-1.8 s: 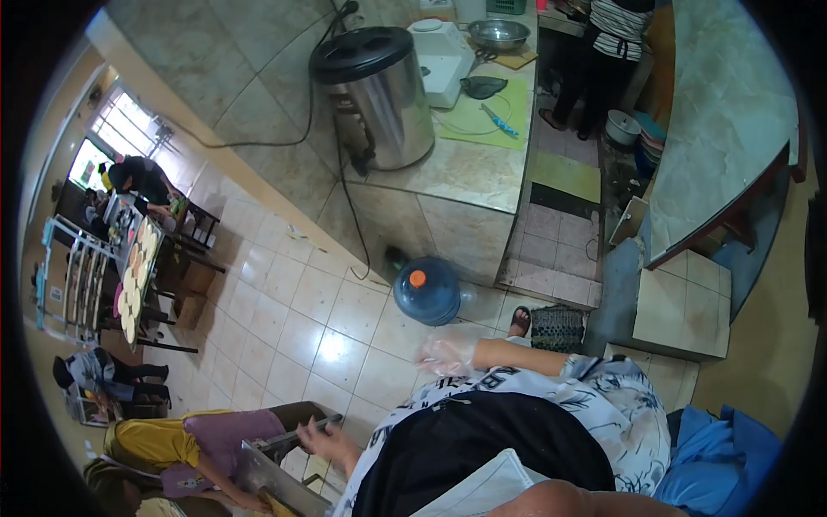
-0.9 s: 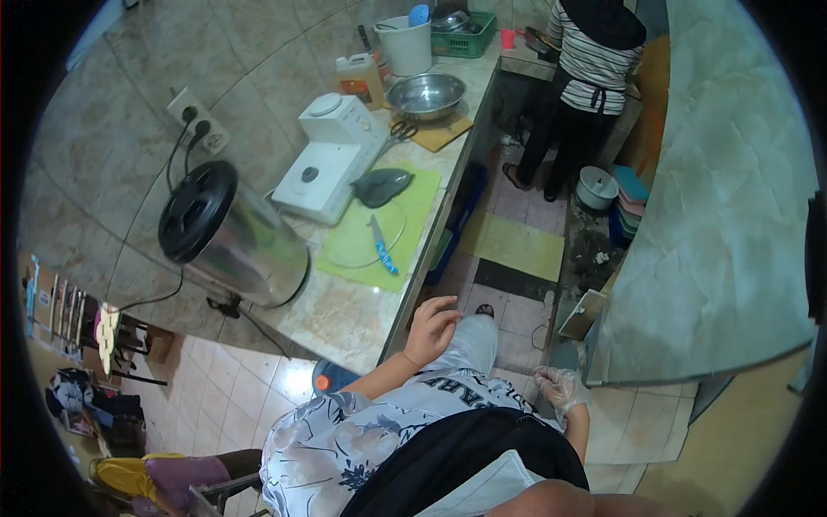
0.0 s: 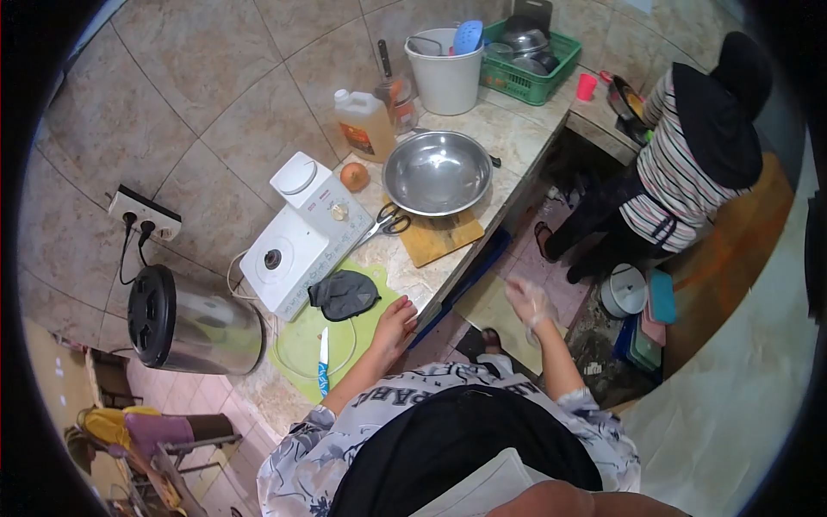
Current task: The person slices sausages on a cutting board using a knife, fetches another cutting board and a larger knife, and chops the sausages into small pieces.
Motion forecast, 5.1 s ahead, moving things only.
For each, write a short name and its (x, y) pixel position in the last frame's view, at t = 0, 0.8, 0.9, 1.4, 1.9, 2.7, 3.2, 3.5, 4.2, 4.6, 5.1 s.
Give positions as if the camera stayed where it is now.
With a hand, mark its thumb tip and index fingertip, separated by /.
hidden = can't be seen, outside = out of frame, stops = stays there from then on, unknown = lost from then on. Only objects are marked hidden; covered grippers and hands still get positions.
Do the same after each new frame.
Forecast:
empty wide steel bowl: (438, 172) (437, 176) (446, 162) (516, 123) (574, 102) (602, 92) (517, 116) (507, 112) stops
wooden cutting board with a dark stain: (439, 234) (439, 234) (439, 234) (439, 234) (439, 234) (439, 234) (439, 234) (439, 234) (436, 204) (460, 193) (421, 194)
large black-handled knife: hidden hidden hidden (457, 151) (457, 151) (457, 151) (457, 151) (457, 151) (452, 170) (502, 174) (495, 95)
left hand: (413, 308)/(407, 297) (421, 251)/(420, 258) (424, 248)/(420, 255) (439, 253)/(430, 255) (438, 260)/(431, 257) (435, 260)/(432, 257) (436, 257)/(433, 255) (435, 257)/(431, 256) (440, 253)/(432, 255) (459, 241)/(462, 242) (443, 263)/(435, 241)
right hand: (507, 289)/(510, 277) (475, 203)/(479, 211) (483, 195)/(488, 203) (534, 152)/(533, 156) (570, 137)/(548, 131) (576, 115)/(559, 108) (538, 139)/(538, 142) (523, 145)/(522, 150) (474, 199)/(477, 193) (497, 186)/(498, 180) (485, 176)/(488, 163)

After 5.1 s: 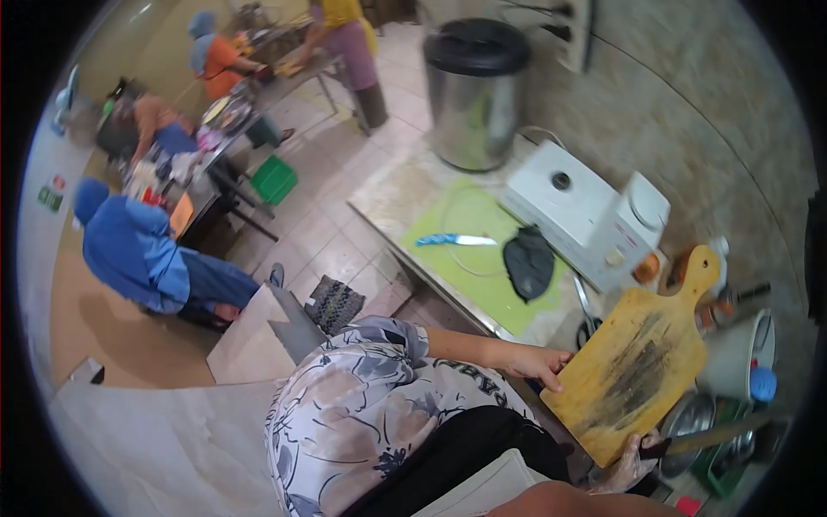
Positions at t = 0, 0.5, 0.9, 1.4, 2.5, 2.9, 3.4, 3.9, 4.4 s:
wooden cutting board with a dark stain: (631, 370) (341, 211) (247, 206) (246, 151) (269, 101) (272, 102) stops
large black-handled knife: (704, 437) (470, 188) (298, 134) (288, 101) (303, 88) (297, 85) (296, 83) (292, 78) (306, 74)
left hand: (560, 387)/(582, 374) (301, 221)/(320, 207) (228, 231)/(234, 226) (227, 179)/(234, 174) (260, 114)/(265, 119) (265, 117)/(270, 126) (275, 112)/(277, 124) (253, 87)/(252, 84) (270, 81)/(270, 78)
right hand: (634, 434)/(645, 433) (392, 232)/(405, 226) (279, 172)/(288, 169) (272, 137)/(276, 130) (302, 81)/(305, 81) (303, 70)/(304, 72) (297, 72)/(298, 73) (292, 72)/(296, 71) (298, 75)/(302, 75)

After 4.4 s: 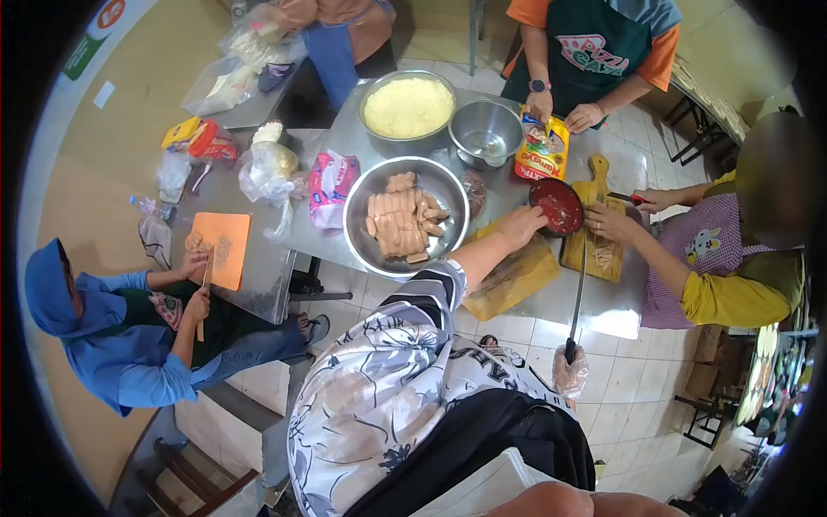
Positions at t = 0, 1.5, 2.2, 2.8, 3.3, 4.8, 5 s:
large black-handled knife: (578, 301) (528, 269) (513, 251) (518, 272) (522, 283) (509, 262) (511, 261)
dark bowl of red sauce: (556, 207) (301, 138) (262, 99) stops
left hand: (534, 230)/(542, 224) (303, 154)/(306, 152) (358, 180)/(357, 174) (451, 212)/(447, 207) (507, 261)/(500, 262) (503, 271)/(496, 266) (505, 270)/(498, 265)
right hand: (560, 349)/(564, 349) (529, 318)/(535, 317) (519, 304)/(526, 299) (525, 316)/(537, 294) (534, 325)/(537, 305) (517, 305)/(521, 282) (520, 304)/(522, 281)

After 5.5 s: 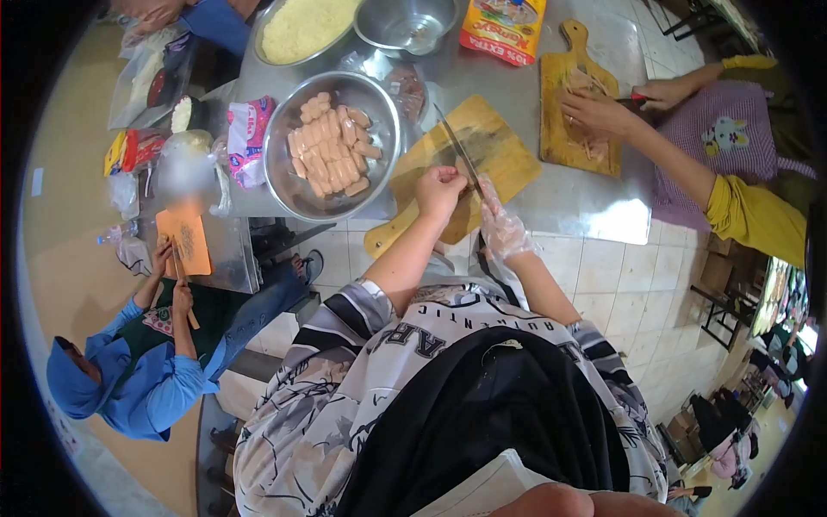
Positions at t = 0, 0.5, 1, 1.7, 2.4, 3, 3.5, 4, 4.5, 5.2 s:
large black-handled knife: (464, 159) (484, 201) (486, 209) (462, 166) (483, 204) (464, 168) (485, 195) (478, 195) (469, 177) (466, 173)
right hand: (487, 211)/(484, 182) (497, 243)/(499, 212) (503, 253)/(503, 222) (480, 214)/(481, 188) (498, 247)/(509, 245) (480, 207)/(492, 213) (504, 238)/(518, 241) (501, 244)/(511, 251) (487, 222)/(500, 232) (478, 220)/(492, 222)

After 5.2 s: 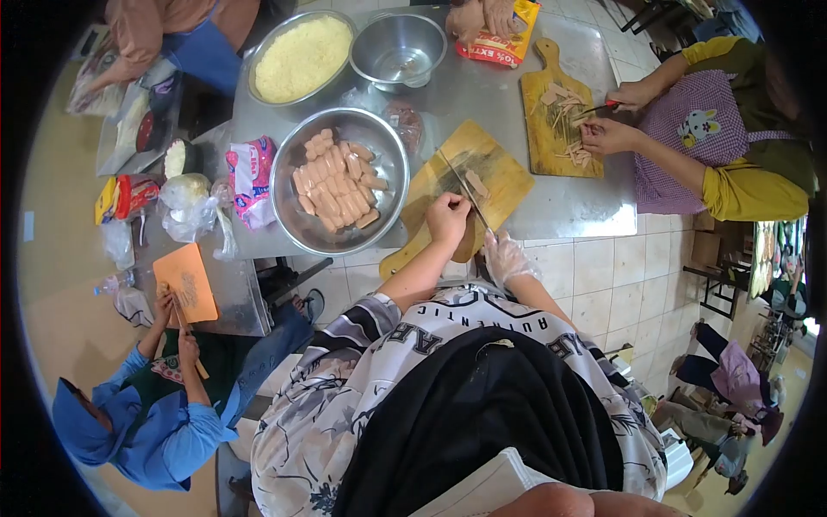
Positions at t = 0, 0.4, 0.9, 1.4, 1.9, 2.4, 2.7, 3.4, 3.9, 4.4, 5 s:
large black-handled knife: (468, 195) (492, 223) (522, 233) (570, 230) (591, 232) (601, 248) (612, 243) (606, 251) (604, 242) (538, 203) (516, 205)
pink sausage: (473, 186) (469, 184) (466, 188) (477, 177) (494, 137) (553, 86) (538, 92) stops
bunch of thin sausage strips: (578, 155) (578, 155) (578, 155) (578, 155) (578, 155) (578, 155) (578, 155) (575, 153) (539, 129) (481, 181) (479, 189)
left hand: (466, 201)/(463, 202) (462, 196)/(455, 194) (462, 195)/(443, 184) (494, 186)/(480, 166) (508, 152)/(502, 135) (558, 93)/(559, 77) (586, 164)/(567, 131) (580, 157)/(570, 149) (544, 133)/(534, 129) (493, 188)/(478, 166) (484, 193)/(481, 181)
right hand: (485, 238)/(497, 238) (522, 257)/(525, 258) (565, 258)/(566, 266) (606, 256)/(603, 267) (620, 263)/(615, 278) (624, 284)/(615, 298) (636, 278)/(630, 295) (629, 287)/(621, 301) (626, 276)/(621, 291) (561, 240)/(560, 249) (542, 244)/(549, 248)

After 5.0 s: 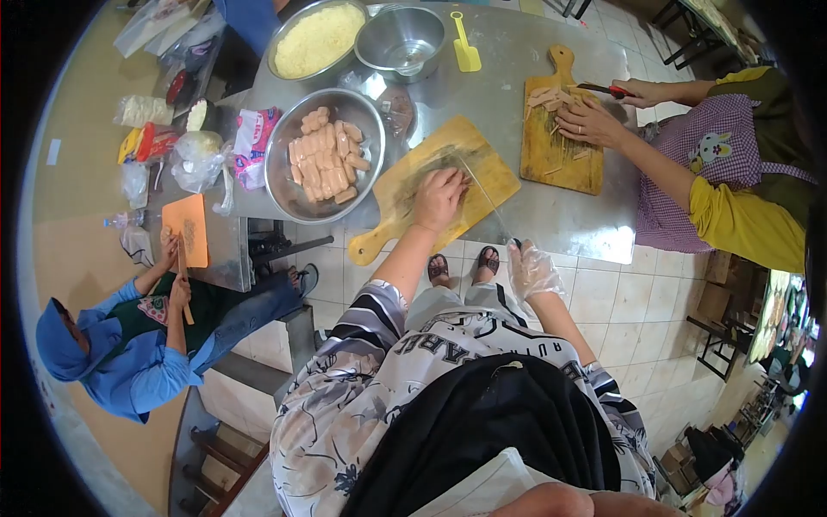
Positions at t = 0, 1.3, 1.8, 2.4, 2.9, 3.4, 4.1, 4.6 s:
large black-handled knife: (491, 204) (480, 191) (478, 194) (467, 189) (463, 189) (461, 186) (463, 202) (460, 201)
left hand: (463, 188)/(461, 175) (460, 187)/(460, 188) (459, 189)/(459, 190) (457, 191)/(457, 191) (455, 190)/(456, 190) (452, 192)/(453, 191) (448, 195)/(448, 194) (443, 197)/(446, 195)
right hand: (510, 248)/(522, 256) (499, 235)/(510, 241) (498, 236)/(510, 242) (490, 235)/(503, 241) (486, 230)/(497, 236) (487, 228)/(498, 234) (489, 239)/(503, 243) (487, 240)/(502, 244)

